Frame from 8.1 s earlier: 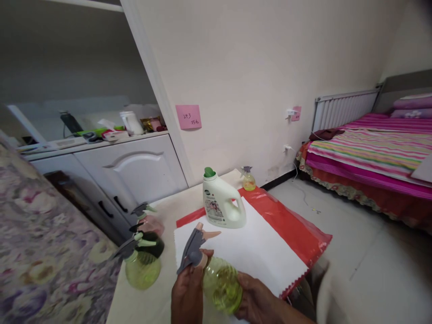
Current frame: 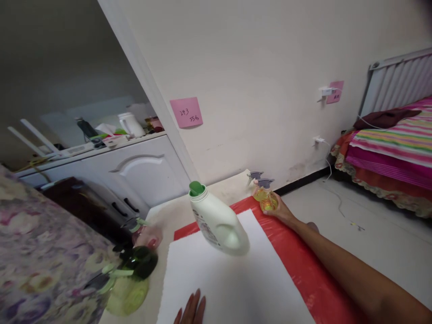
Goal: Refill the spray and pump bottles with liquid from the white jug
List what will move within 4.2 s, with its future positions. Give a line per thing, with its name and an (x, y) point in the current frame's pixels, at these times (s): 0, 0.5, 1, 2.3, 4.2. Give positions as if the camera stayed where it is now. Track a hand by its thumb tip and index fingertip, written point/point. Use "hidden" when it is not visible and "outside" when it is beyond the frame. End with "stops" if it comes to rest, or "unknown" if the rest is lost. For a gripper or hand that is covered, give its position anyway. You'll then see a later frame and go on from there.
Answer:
right hand: (265, 211)/(269, 192) (289, 204)/(285, 203) (306, 232)/(301, 235) outside outside

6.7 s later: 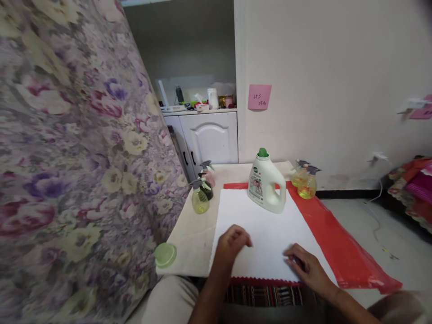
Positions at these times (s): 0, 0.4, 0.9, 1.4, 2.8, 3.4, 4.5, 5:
light green translucent bottle: (200, 202) (198, 201) (197, 200) (259, 233) (314, 272) (318, 273) (322, 282) (325, 285)
grey and green spray head with tube: (196, 184) (195, 183) (192, 185) (250, 208) (296, 223) (300, 224) (299, 230) (312, 236)
left hand: (242, 234)/(245, 242) (204, 207)/(190, 202) (204, 202)/(189, 198) (267, 239)/(247, 224) (291, 237)/(289, 228) (299, 238)/(292, 227) (293, 239)/(294, 234) (299, 242)/(299, 231)
right hand: (289, 260)/(285, 259) (286, 263)/(284, 262) (286, 258)/(283, 257) (291, 260)/(285, 243) (335, 314)/(290, 249) (337, 314)/(293, 249) outside/(292, 255) outside/(292, 258)

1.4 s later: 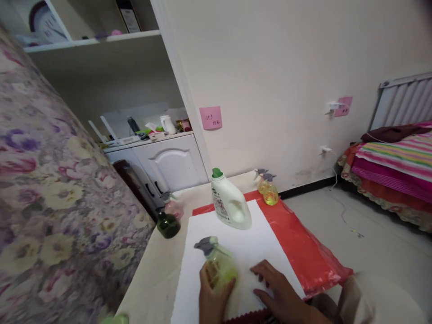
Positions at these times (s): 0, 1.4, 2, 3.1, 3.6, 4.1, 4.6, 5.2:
light green translucent bottle: (221, 270) (263, 313) (266, 314) outside outside outside (261, 318) (261, 292)
grey and green spray head with tube: (206, 245) (236, 259) (237, 261) (235, 270) (242, 275) (228, 258) (206, 251) (142, 271)
left hand: (231, 275)/(212, 260) (239, 274)/(242, 260) (244, 276)/(245, 258) (239, 279)/(245, 267) (241, 282)/(247, 264) (230, 279)/(227, 257) (214, 268)/(211, 253) (152, 280)/(151, 269)
right hand: (259, 292)/(251, 273) outside/(246, 286) outside/(248, 285) outside/(247, 294) outside/(246, 299) outside/(248, 304) outside/(247, 291) outside/(255, 270)

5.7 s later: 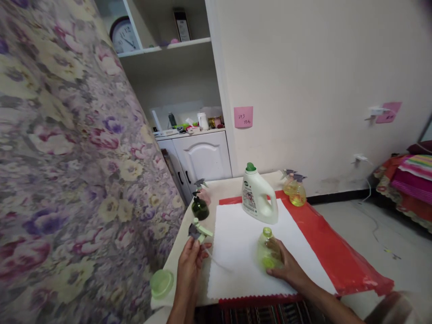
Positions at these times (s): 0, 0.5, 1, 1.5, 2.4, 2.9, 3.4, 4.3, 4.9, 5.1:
light green translucent bottle: (269, 253) (248, 244) (249, 242) (245, 242) (245, 242) (246, 240) (246, 241) (246, 243) (247, 242) (247, 238)
grey and green spray head with tube: (197, 232) (206, 222) (222, 223) stops
white jug with green spout: (258, 196) (258, 196) (258, 196) (258, 196) (258, 196) (258, 196) (258, 196) (256, 196) (279, 210) (290, 227)
left hand: (203, 241)/(199, 237) (209, 226)/(208, 229) (216, 225)/(219, 221) (213, 227)/(218, 221) (219, 225)/(222, 217) (245, 250)/(242, 226) (247, 249)/(240, 226) (245, 257)/(241, 230) (247, 252)/(242, 228) (248, 248)/(241, 225)
right hand: (268, 271)/(268, 238) (245, 256)/(252, 231) (245, 256)/(252, 230) (243, 253)/(250, 229) (243, 255)/(251, 229) (245, 249)/(251, 228) (265, 240)/(267, 224) (257, 194)/(261, 194) (281, 209)/(290, 210) (292, 229)/(298, 226)

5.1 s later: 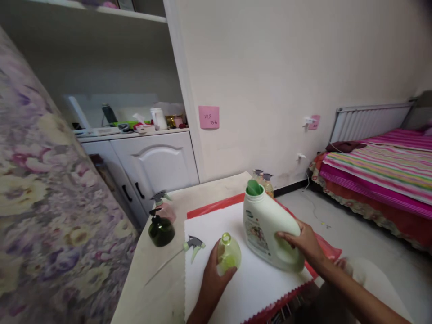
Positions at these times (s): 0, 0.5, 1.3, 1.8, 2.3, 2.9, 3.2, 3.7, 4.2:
light green translucent bottle: (228, 256) (216, 253) (235, 256) (237, 256) (238, 256) (237, 256) (237, 257) (236, 259) (234, 259)
white jug with green spout: (271, 230) (261, 255) (274, 237) (277, 239) (277, 238) (277, 240) (275, 236) (298, 245) (306, 245)
left hand: (231, 268)/(219, 242) (221, 261)/(207, 241) (238, 268)/(227, 241) (234, 259)/(225, 239) (239, 241)/(238, 235) (239, 243)/(239, 237) stops
right hand: (277, 233)/(280, 227) (270, 264)/(272, 254) (283, 239)/(284, 235) (285, 242)/(289, 243) (286, 241)/(286, 239) (285, 244)/(292, 247) (282, 236)/(286, 232) (294, 233)/(287, 211) (298, 243)/(279, 220)

